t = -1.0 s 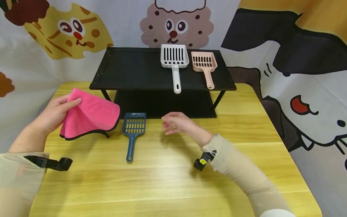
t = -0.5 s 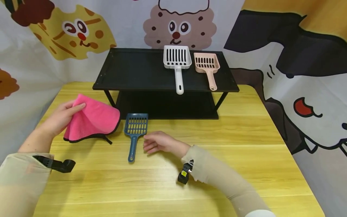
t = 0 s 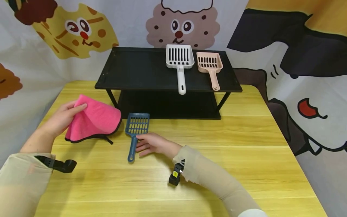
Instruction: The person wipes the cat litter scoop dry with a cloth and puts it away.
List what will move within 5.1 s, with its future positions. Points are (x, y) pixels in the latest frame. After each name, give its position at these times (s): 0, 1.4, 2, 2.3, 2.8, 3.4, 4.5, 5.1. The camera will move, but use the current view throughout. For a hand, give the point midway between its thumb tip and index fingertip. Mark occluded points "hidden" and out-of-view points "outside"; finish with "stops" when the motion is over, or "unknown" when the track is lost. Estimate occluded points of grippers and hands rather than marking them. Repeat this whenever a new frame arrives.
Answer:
pink cloth with black trim: (94, 119) (106, 120) (123, 118) (135, 123) (148, 131) (148, 123) stops
blue cat litter scoop: (137, 130) (157, 130) (160, 128) (161, 128) (169, 124) (169, 119) (169, 126) (166, 125)
left hand: (88, 106) (104, 106) (127, 107) (150, 116) (161, 131) (157, 129) (163, 118) (153, 111)
right hand: (136, 139) (168, 134) (174, 133) (175, 132) (181, 128) (182, 124) (174, 126) (176, 127)

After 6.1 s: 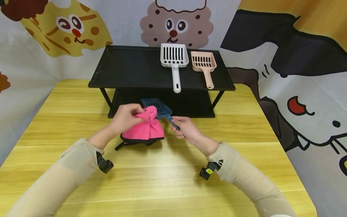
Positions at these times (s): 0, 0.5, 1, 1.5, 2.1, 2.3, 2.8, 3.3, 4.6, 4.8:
pink cloth with black trim: (144, 126) (138, 123) (139, 118) (133, 117) (137, 114) (135, 112) (142, 120) (139, 120) (136, 126) (132, 127)
blue cat litter scoop: (161, 112) (162, 115) (163, 115) (160, 116) (158, 122) (157, 125) (155, 131) (159, 133) (166, 124) (168, 124)
left hand: (145, 118) (140, 113) (139, 106) (133, 101) (143, 103) (140, 103) (152, 114) (148, 111) (146, 114) (140, 113)
right hand: (171, 120) (171, 123) (174, 123) (173, 124) (172, 127) (172, 129) (172, 129) (174, 132) (183, 124) (184, 123)

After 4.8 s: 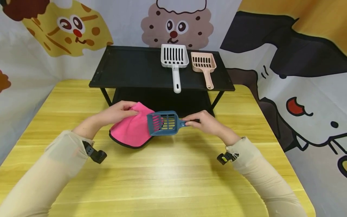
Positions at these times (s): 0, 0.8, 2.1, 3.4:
pink cloth with black trim: (133, 127) (108, 123) stops
blue cat litter scoop: (168, 124) (150, 98) (144, 76) (145, 60)
left hand: (140, 113) (108, 109) (104, 108) (106, 107)
right hand: (184, 123) (172, 108) (153, 94) (149, 82)

